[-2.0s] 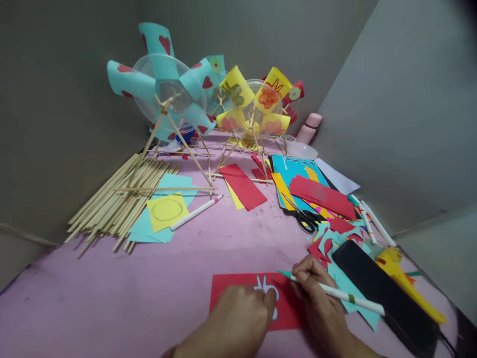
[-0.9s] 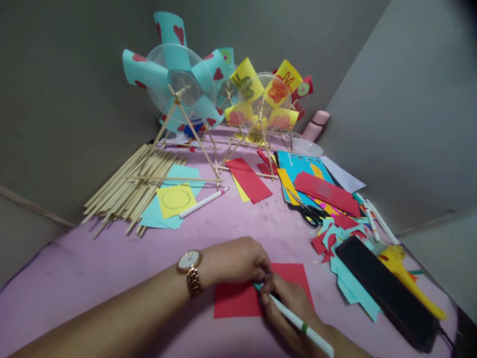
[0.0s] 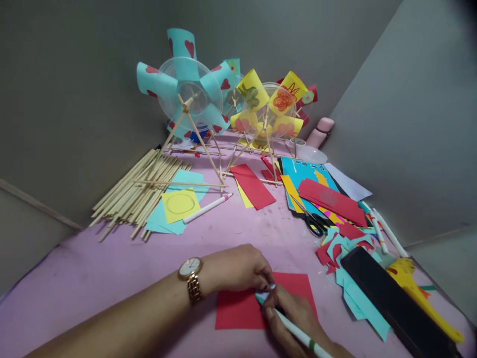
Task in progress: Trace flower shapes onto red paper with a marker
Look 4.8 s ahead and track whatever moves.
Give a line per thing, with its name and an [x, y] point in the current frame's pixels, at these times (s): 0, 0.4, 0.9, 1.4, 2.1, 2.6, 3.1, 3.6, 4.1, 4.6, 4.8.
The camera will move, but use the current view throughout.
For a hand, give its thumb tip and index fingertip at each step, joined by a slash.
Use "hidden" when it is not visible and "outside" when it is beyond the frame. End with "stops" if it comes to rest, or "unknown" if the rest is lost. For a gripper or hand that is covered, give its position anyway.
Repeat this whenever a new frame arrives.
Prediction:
white marker with green tip: [296, 330] [296, 332] [300, 330] [312, 328] [305, 321] [306, 329] [292, 326] [292, 330] [295, 331] [330, 324] [329, 331]
right hand: [269, 307]/[269, 320] [271, 310]/[272, 325] [277, 311]/[276, 323] [279, 307]/[282, 320] [284, 308]/[285, 315] [292, 317]/[287, 326] [273, 307]/[270, 320] [275, 310]/[271, 324] [278, 314]/[278, 328] [293, 299]/[292, 313] [301, 303]/[297, 309]

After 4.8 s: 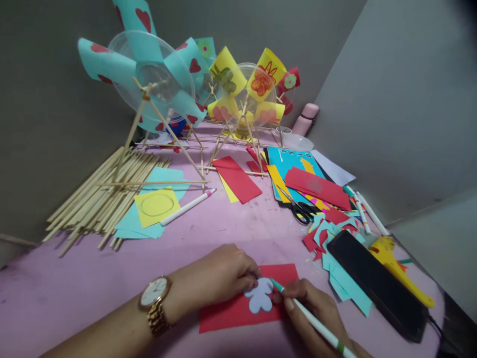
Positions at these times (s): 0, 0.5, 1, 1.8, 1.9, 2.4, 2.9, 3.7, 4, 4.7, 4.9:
white marker with green tip: [314, 321] [293, 337] [292, 337] [283, 328] [283, 329] [279, 330] [280, 335] [285, 338] [288, 337] [302, 328] [290, 334]
left hand: [252, 283]/[256, 299] [256, 286]/[256, 298] [256, 292]/[272, 289] [256, 288]/[273, 286] [257, 290]/[274, 285] [256, 290]/[273, 284] [256, 290]/[272, 284] [255, 289]/[273, 284] [255, 290]/[272, 283] [254, 292]/[273, 279] [252, 296]/[273, 280]
right hand: [287, 297]/[284, 303] [281, 316]/[276, 333] [280, 321]/[275, 335] [270, 311]/[266, 323] [270, 309]/[266, 321] [267, 314]/[265, 331] [269, 320]/[265, 338] [272, 326]/[271, 343] [279, 327]/[274, 341] [288, 314]/[282, 319] [278, 320]/[272, 328]

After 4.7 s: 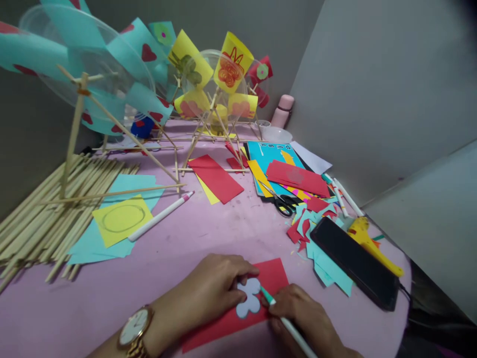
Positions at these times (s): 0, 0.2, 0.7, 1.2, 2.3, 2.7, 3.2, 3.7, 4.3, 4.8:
white marker with green tip: [291, 328] [280, 336] [278, 347] [273, 346] [277, 341] [279, 342] [275, 342] [278, 341] [282, 341] [288, 340]
left hand: [241, 298]/[260, 281] [240, 303]/[260, 282] [238, 304]/[259, 284] [241, 305]/[260, 286] [241, 304]/[258, 295] [249, 301]/[251, 310] [248, 301]/[252, 307] [248, 304]/[252, 310] [247, 303]/[253, 306] [248, 302]/[252, 314]
right hand: [276, 315]/[270, 322] [267, 325]/[261, 334] [272, 337]/[267, 357] [272, 341]/[260, 356] [271, 328]/[263, 341] [272, 330]/[263, 344] [273, 334]/[262, 347] [276, 335]/[265, 348] [280, 332]/[270, 345] [281, 327]/[276, 342]

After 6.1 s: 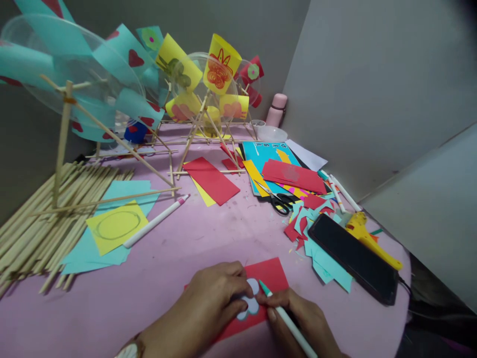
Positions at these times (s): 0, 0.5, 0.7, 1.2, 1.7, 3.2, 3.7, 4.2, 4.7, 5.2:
white marker with green tip: [289, 322] [294, 324] [296, 331] [294, 325] [300, 332] [289, 329] [291, 330] [293, 333] [286, 327] [286, 327]
left hand: [244, 305]/[253, 309] [245, 303]/[251, 313] [244, 304]/[251, 312] [243, 302]/[253, 311] [242, 305]/[250, 312] [244, 308]/[248, 320] stops
right hand: [271, 307]/[263, 309] [274, 311]/[270, 317] [275, 316]/[274, 326] [272, 308]/[265, 309] [276, 313]/[275, 325] [276, 311]/[267, 323] [279, 315]/[272, 327] [279, 320]/[276, 334] [270, 311]/[267, 326] [274, 313]/[267, 324]

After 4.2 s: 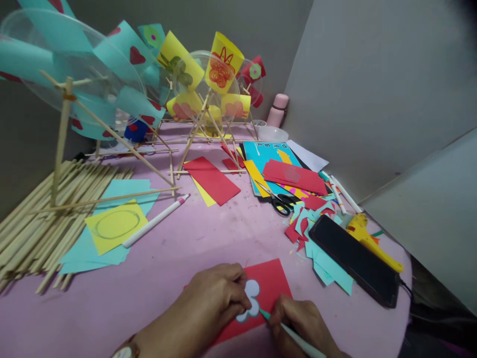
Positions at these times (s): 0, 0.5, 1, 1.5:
right hand: [280, 322]/[276, 336] [270, 313]/[268, 328] [274, 314]/[268, 325] [280, 319]/[275, 332]

